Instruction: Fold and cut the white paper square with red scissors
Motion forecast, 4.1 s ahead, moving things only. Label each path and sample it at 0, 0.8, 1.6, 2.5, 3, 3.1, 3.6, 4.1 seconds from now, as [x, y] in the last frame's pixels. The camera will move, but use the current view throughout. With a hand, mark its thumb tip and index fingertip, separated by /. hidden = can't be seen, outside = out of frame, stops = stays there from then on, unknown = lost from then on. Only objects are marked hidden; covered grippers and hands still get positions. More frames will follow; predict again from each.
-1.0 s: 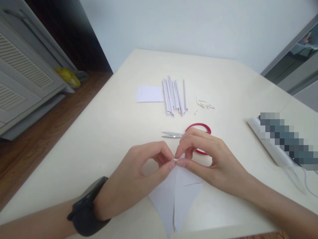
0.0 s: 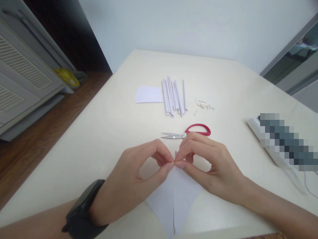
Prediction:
white paper square with diagonal slits: [174, 187] [173, 189] [174, 188] [175, 187] [176, 188] [175, 188] [177, 191] [178, 194]
left hand: [169, 162]/[172, 167] [167, 162]/[169, 167] [171, 157]/[172, 164] [172, 159]/[171, 165] [169, 163]/[171, 167] [169, 163]/[172, 166] [172, 161]/[171, 166] [174, 166]/[173, 171]
right hand: [178, 164]/[180, 166] [231, 117]/[239, 126] [178, 159]/[180, 162] [179, 159]/[180, 162] [179, 163]/[181, 167] [178, 164]/[181, 167] [177, 162]/[178, 164] [179, 166]/[179, 167]

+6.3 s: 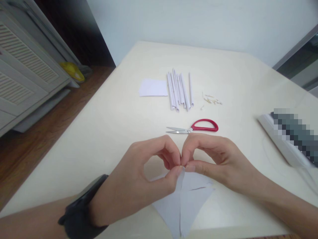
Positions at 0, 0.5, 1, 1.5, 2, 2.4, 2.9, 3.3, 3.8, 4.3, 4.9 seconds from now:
white paper square with diagonal slits: [181, 193] [178, 195] [178, 195] [178, 193] [176, 193] [175, 197] [179, 206] [179, 205] [176, 204] [171, 203] [170, 204]
left hand: [177, 167]/[179, 170] [179, 166]/[180, 168] [179, 166]/[182, 170] [176, 167]/[180, 174] [179, 166]/[181, 171] [179, 164]/[184, 170] [184, 174]/[187, 179] [185, 173]/[187, 176] [181, 174]/[186, 177] [180, 172]/[186, 176] [181, 172]/[184, 177]
right hand: [184, 167]/[186, 168] [184, 170]/[188, 168] [185, 167]/[189, 167] [184, 168]/[188, 170] [187, 169]/[188, 170] [189, 169]/[189, 169] [191, 168]/[192, 171] [192, 175]/[192, 177] [194, 177]/[192, 186] [190, 173]/[191, 177] [190, 171]/[190, 173]

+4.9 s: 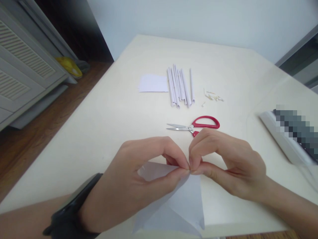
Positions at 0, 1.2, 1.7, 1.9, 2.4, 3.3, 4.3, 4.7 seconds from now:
white paper square with diagonal slits: [171, 202] [173, 198] [170, 192] [168, 191] [164, 188] [162, 187] [162, 186] [164, 184]
red-handled scissors: [193, 129] [194, 130] [191, 126] [196, 133] [190, 149] [189, 150] [193, 146] [192, 151]
left hand: [183, 169]/[186, 174] [187, 164]/[183, 166] [182, 157]/[178, 158] [180, 157]/[176, 153] [181, 151]/[170, 147] [181, 152]/[170, 148] [178, 146]/[170, 150] [181, 148]/[169, 154]
right hand: [192, 168]/[192, 170] [210, 131]/[209, 126] [199, 139]/[200, 133] [196, 150]/[199, 136] [181, 166]/[194, 145] [179, 166]/[196, 145] [184, 158]/[204, 142] [182, 165]/[195, 144]

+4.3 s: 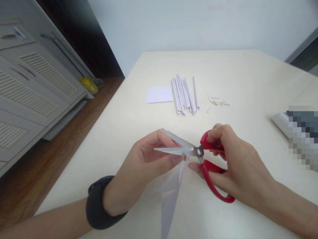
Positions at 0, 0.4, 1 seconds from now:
right hand: [191, 165]/[210, 149] [190, 172]/[202, 151] [194, 166]/[207, 154]

